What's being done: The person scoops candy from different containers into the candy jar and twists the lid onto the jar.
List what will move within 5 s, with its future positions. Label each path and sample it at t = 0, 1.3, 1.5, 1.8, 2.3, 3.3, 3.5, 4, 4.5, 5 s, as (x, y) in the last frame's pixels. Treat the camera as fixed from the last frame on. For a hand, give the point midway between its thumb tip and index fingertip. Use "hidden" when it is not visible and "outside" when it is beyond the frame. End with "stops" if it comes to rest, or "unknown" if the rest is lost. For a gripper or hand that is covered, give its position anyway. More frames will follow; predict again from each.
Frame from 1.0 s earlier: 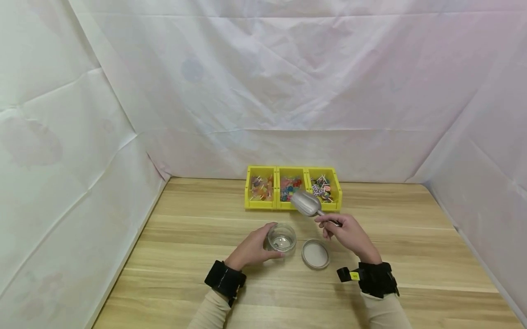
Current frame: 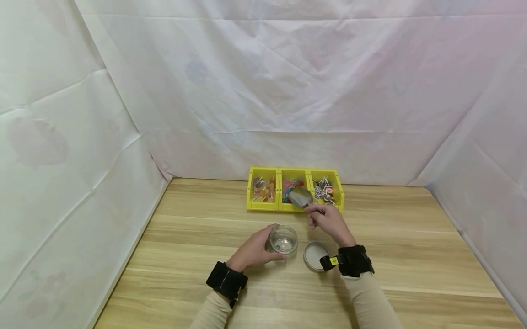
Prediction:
metal scoop: (304, 200) (298, 192) (298, 191) (297, 191) (297, 194) (297, 195) (297, 195) (298, 194) stops
right hand: (308, 213) (300, 204) (300, 203) (298, 203) (300, 205) (303, 207) (303, 207) (305, 208) (306, 209) (309, 211)

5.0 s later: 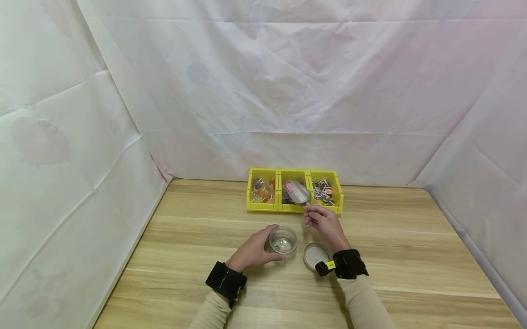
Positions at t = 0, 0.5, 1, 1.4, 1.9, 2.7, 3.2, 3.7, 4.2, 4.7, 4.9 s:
metal scoop: (301, 196) (304, 196) (306, 196) (308, 198) (310, 200) (313, 202) (314, 205) stops
pink wrapped candy: (289, 187) (292, 187) (292, 188) (295, 190) (296, 191) (298, 193) stops
right hand: (308, 211) (311, 213) (313, 213) (315, 215) (317, 218) (321, 222) (322, 224) (323, 227) (324, 228) stops

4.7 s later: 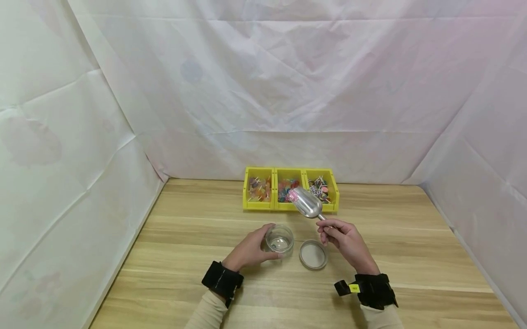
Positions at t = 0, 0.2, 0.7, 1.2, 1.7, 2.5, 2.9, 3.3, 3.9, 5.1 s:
metal scoop: (310, 207) (310, 206) (310, 206) (311, 207) (311, 208) (309, 215) (308, 220) (307, 222) (306, 223) (305, 227)
pink wrapped candy: (293, 196) (293, 195) (293, 195) (293, 196) (292, 198) (289, 207) (286, 211) (286, 214) (285, 217) (283, 222)
right hand: (321, 228) (322, 228) (323, 228) (324, 229) (326, 230) (326, 236) (326, 239) (327, 241) (326, 242) (326, 246)

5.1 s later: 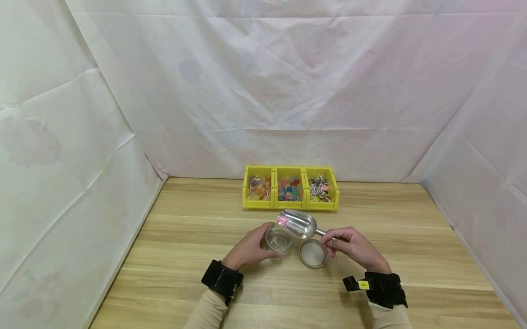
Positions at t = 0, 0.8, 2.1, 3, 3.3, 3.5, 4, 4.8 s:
pink wrapped candy: (282, 221) (282, 226) (281, 229) (281, 231) (281, 244) stops

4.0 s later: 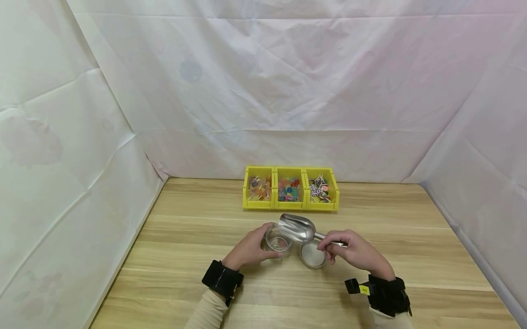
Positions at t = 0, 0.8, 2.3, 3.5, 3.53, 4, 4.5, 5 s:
metal scoop: (303, 230) (304, 219) (300, 206) (278, 205) (278, 205) (271, 205) (264, 206) (266, 202)
left hand: (281, 241) (280, 239) (274, 231) (285, 229) (286, 229) (287, 224) (284, 219) (279, 219)
right hand: (323, 250) (319, 239) (312, 227) (291, 226) (290, 226) (283, 228) (273, 230) (267, 235)

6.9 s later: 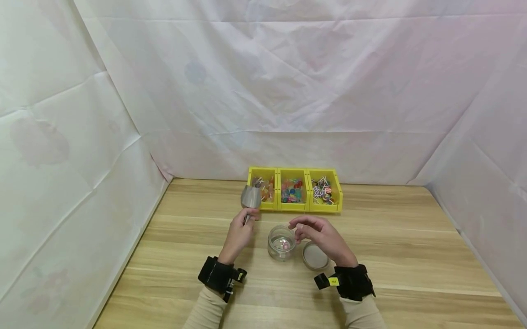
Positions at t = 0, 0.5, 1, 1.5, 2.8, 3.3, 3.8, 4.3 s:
metal scoop: (250, 200) (253, 201) (256, 198) (260, 197) (262, 189) stops
left hand: (256, 216) (257, 215) (258, 211) (260, 210) (263, 202) stops

